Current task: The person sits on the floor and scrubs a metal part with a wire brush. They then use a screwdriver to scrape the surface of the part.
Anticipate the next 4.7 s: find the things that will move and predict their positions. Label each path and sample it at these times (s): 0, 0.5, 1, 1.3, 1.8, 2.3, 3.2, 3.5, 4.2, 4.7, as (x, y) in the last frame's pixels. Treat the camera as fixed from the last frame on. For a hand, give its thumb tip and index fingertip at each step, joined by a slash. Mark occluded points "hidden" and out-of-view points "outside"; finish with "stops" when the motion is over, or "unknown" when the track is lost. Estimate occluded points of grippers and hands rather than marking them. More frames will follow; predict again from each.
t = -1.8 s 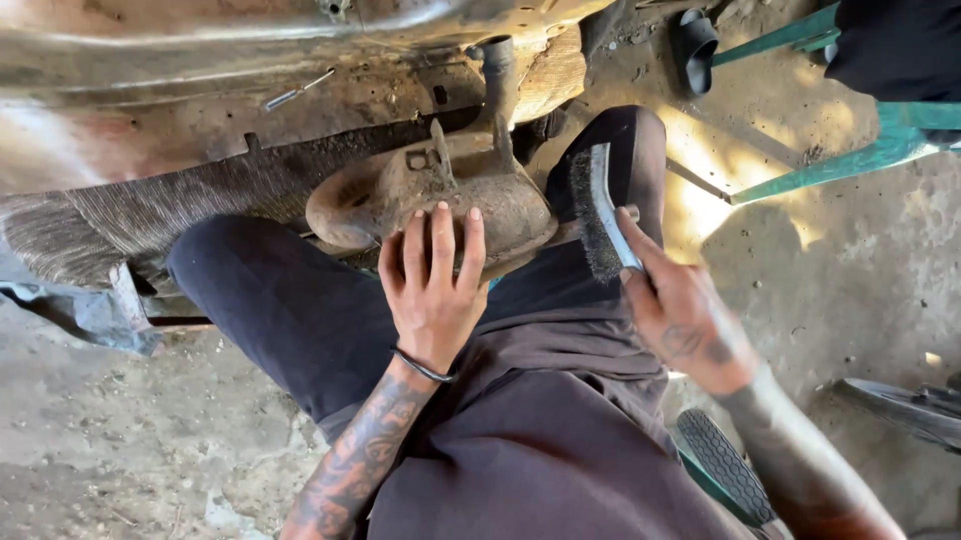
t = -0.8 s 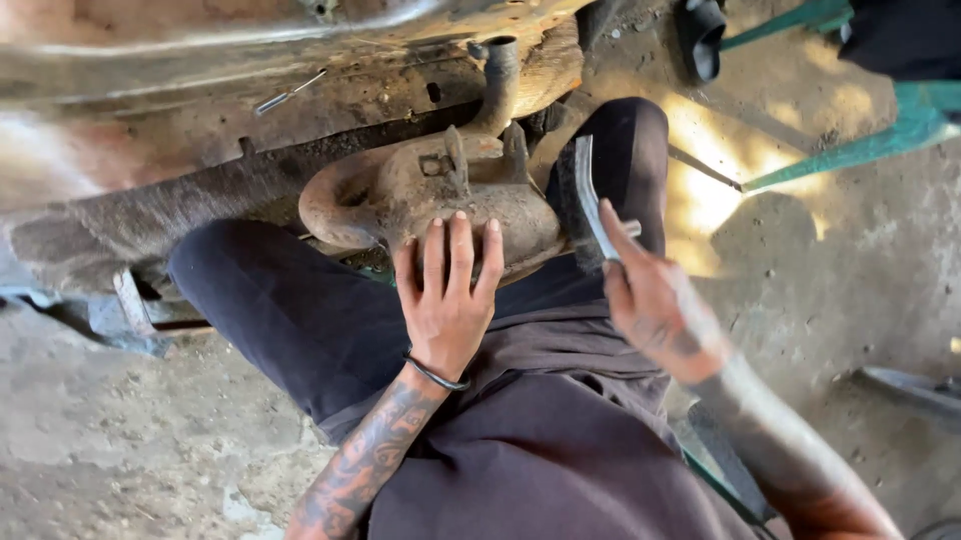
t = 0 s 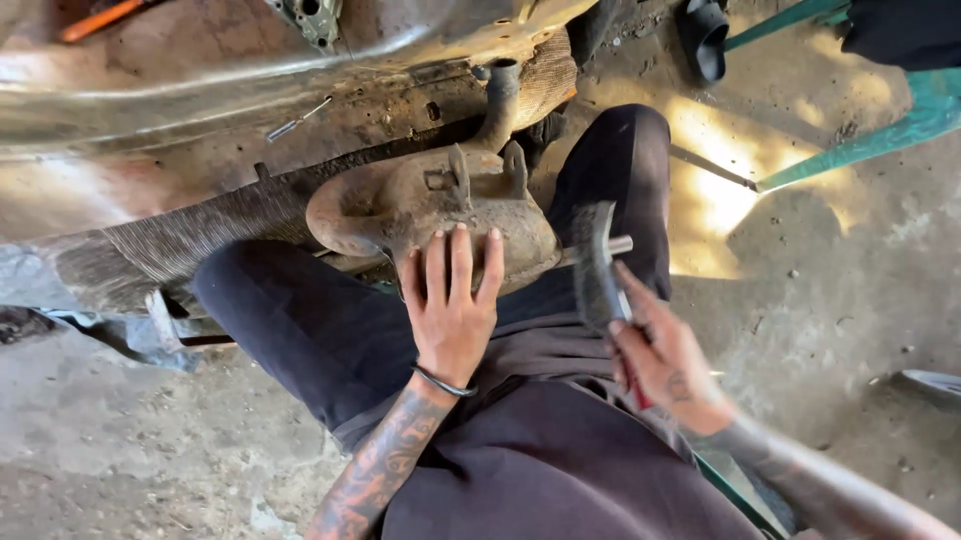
rusty metal muffler: (443, 214) (452, 210) (458, 208) (457, 199) (457, 196) (419, 168) (412, 173) (409, 178) (407, 164) (385, 159)
red-handled wire brush: (604, 285) (620, 274) (645, 248) (605, 234) (713, 141) (677, 166) (470, 184) (547, 219) (500, 73) (417, 100)
left hand: (474, 266)/(494, 230) (477, 258)/(496, 219) (472, 246)/(476, 203) (463, 257)/(454, 187) (468, 245)/(444, 184) (436, 213)/(401, 125) (427, 223)/(387, 125) (428, 215)/(380, 129) (433, 210)/(364, 156) (419, 209)/(359, 152)
right hand: (622, 331)/(619, 266) (639, 322)/(641, 257) (665, 294)/(669, 237) (628, 293)/(633, 232) (719, 205)/(727, 155) (674, 205)/(719, 158) (511, 225)/(501, 188) (575, 257)/(564, 222) (529, 79)/(522, 65) (466, 67)/(455, 60)

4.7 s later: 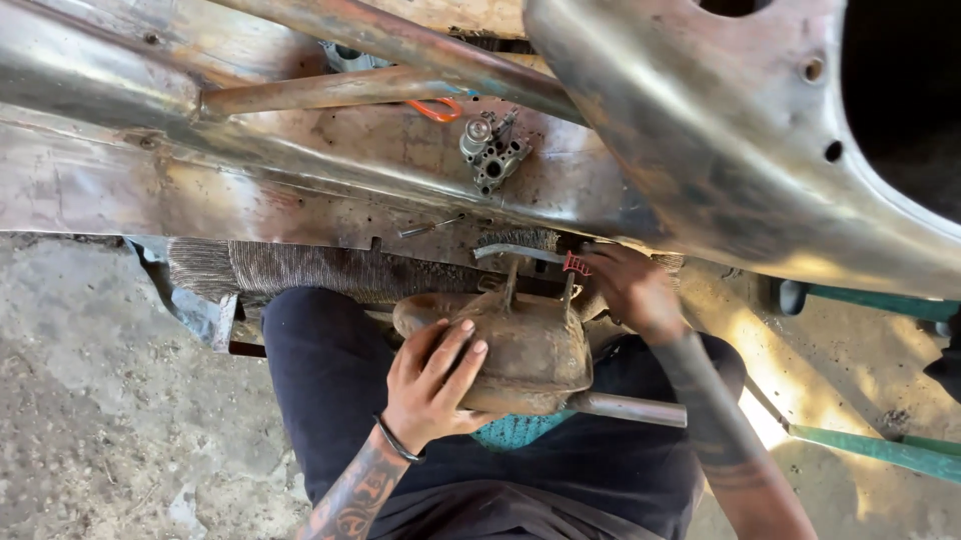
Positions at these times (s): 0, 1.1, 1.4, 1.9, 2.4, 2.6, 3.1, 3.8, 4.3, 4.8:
rusty metal muffler: (503, 353) (480, 352) (495, 365) (519, 391) (521, 385) (522, 386) (526, 376) (515, 370) stops
small metal screwdriver: (428, 226) (372, 197) (643, 449) (552, 443) (548, 434) (547, 430) (541, 421) (538, 412) (552, 440) (539, 420)
left hand: (509, 403)/(487, 344) (509, 411)/(469, 360) (509, 411)/(508, 352) (546, 452)/(520, 357) (552, 442)/(520, 355) (559, 449)/(517, 350) (559, 442)/(516, 345) (543, 423)/(505, 338) (518, 426)/(499, 336) (536, 431)/(502, 332)
right hand: (594, 269)/(587, 259) (405, 221)/(410, 202) (636, 522)/(641, 440) (550, 488)/(551, 450) (556, 491)/(551, 445) (549, 494)/(559, 451) (538, 487)/(551, 439) (536, 488)/(541, 424) (563, 503)/(566, 450) (545, 479)/(548, 432)

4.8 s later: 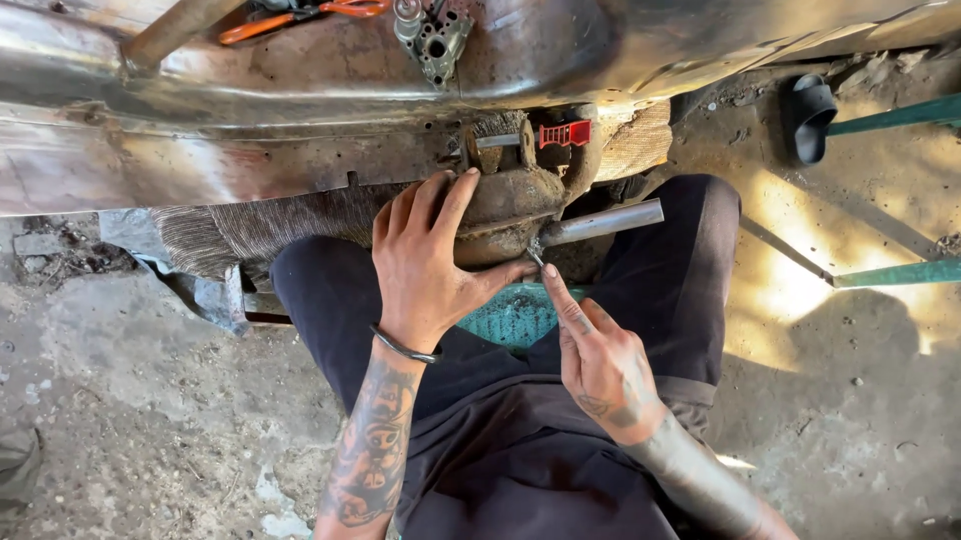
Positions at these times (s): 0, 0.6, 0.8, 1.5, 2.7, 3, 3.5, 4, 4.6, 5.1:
rusty metal muffler: (493, 214) (477, 235) (477, 238) (535, 233) (534, 245) (539, 238) stops
small metal screwdriver: (539, 261) (516, 258) (518, 262) (591, 285) (590, 268) (591, 266) (588, 280) (581, 282) (574, 279) (583, 267)
left hand: (535, 265)/(474, 173) (502, 289)/(449, 199) (480, 290)/(450, 202) (543, 280)/(536, 191) (547, 286)/(546, 207) stops
right hand: (562, 324)/(552, 273) (548, 323)/(515, 267) (559, 318)/(519, 267) (623, 338)/(594, 292) (631, 332)/(594, 278) (632, 328)/(592, 276) (629, 332)/(589, 284) (627, 330)/(580, 287) (623, 326)/(576, 283) (627, 324)/(586, 279)

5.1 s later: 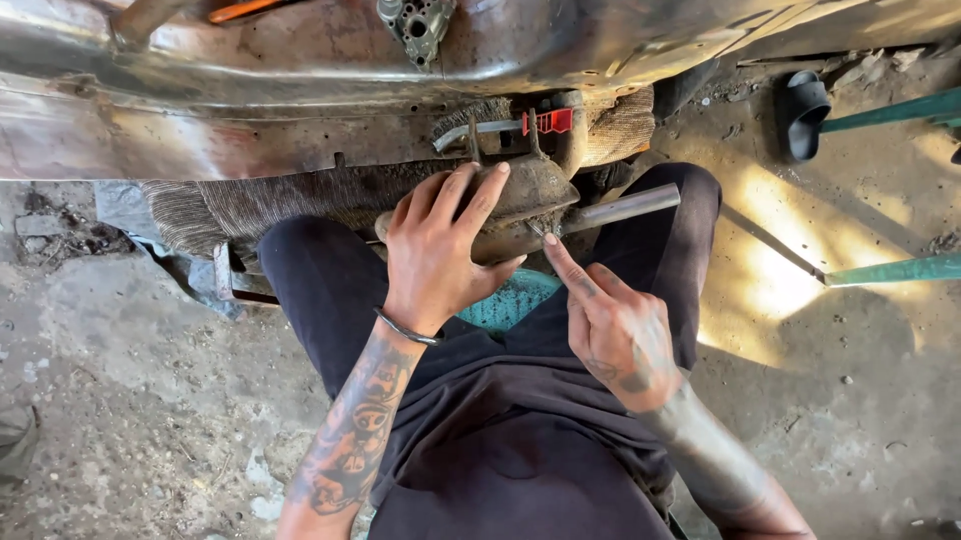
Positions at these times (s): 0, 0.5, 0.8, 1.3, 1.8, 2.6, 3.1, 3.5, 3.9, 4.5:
rusty metal muffler: (503, 207) (506, 206) (502, 206) (503, 203) (500, 209) (504, 210) (502, 210) (489, 203) (495, 199) (470, 188)
small metal screwdriver: (542, 233) (541, 243) (538, 243) (542, 242) (541, 249) (531, 246) (573, 227) (593, 257) (545, 215) (614, 202)
left hand: (512, 256)/(505, 169) (511, 254)/(507, 167) (510, 259)/(506, 168) (511, 256)/(507, 168) (511, 255)/(506, 169) (508, 261)/(506, 173) (509, 261)/(505, 174) (498, 249)/(483, 156) (498, 244)/(482, 154) (469, 236)/(447, 139)
right hand: (584, 290)/(544, 244) (589, 295)/(543, 252) (582, 294)/(539, 250) (585, 295)/(541, 249) (584, 299)/(541, 253) (569, 296)/(533, 251) (607, 286)/(576, 234) (617, 307)/(593, 262) (575, 270)/(548, 219) (642, 218)/(625, 208)

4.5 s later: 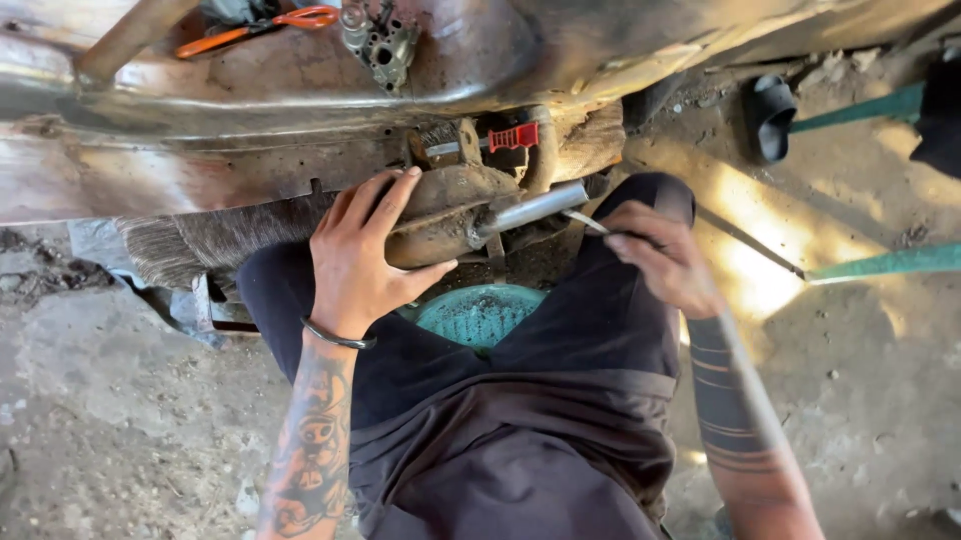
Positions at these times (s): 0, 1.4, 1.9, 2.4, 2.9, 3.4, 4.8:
rusty metal muffler: (443, 214) (443, 225) (449, 217) (447, 218) (448, 223) (454, 229) (500, 254)
small metal screwdriver: (587, 220) (525, 220) (531, 212) (530, 211) (526, 213) (532, 227) (621, 276)
left hand: (445, 260)/(416, 168) (456, 270)/(425, 189) (454, 266)/(430, 181) (450, 268)/(421, 183) (450, 272)/(422, 189) (459, 277)/(437, 197) (529, 310)/(528, 250)
right hand: (615, 235)/(597, 226) (541, 223)/(539, 218) (554, 213)/(547, 213) (545, 215)/(543, 217) (544, 209)/(547, 211) (549, 226)/(545, 219) (626, 350)/(613, 292)

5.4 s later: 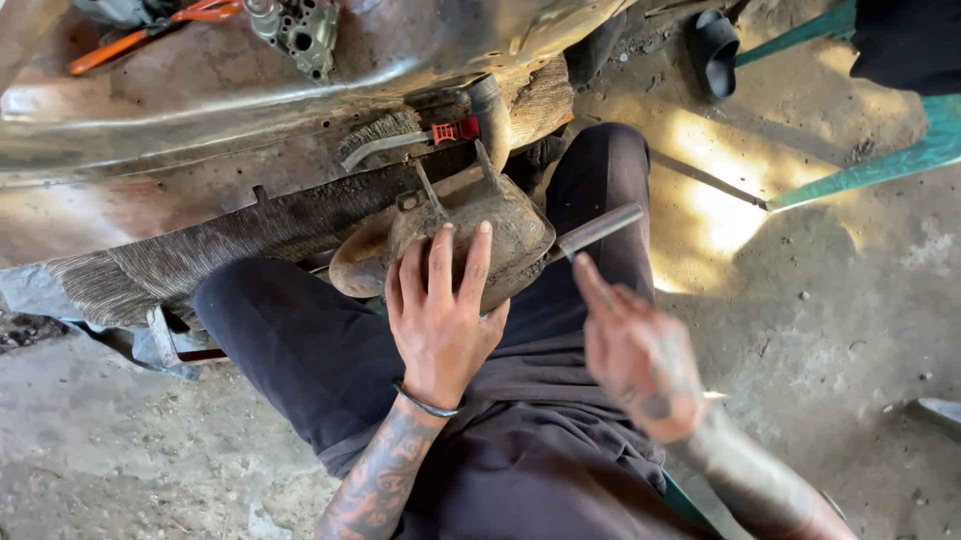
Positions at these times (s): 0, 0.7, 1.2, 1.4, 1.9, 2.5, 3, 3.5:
right hand: (596, 325)/(575, 262) (589, 316)/(562, 263) (597, 317)/(570, 266) (598, 318)/(569, 267) (609, 306)/(578, 259) (609, 309)/(578, 258) (606, 319)/(571, 272) (608, 311)/(577, 261)

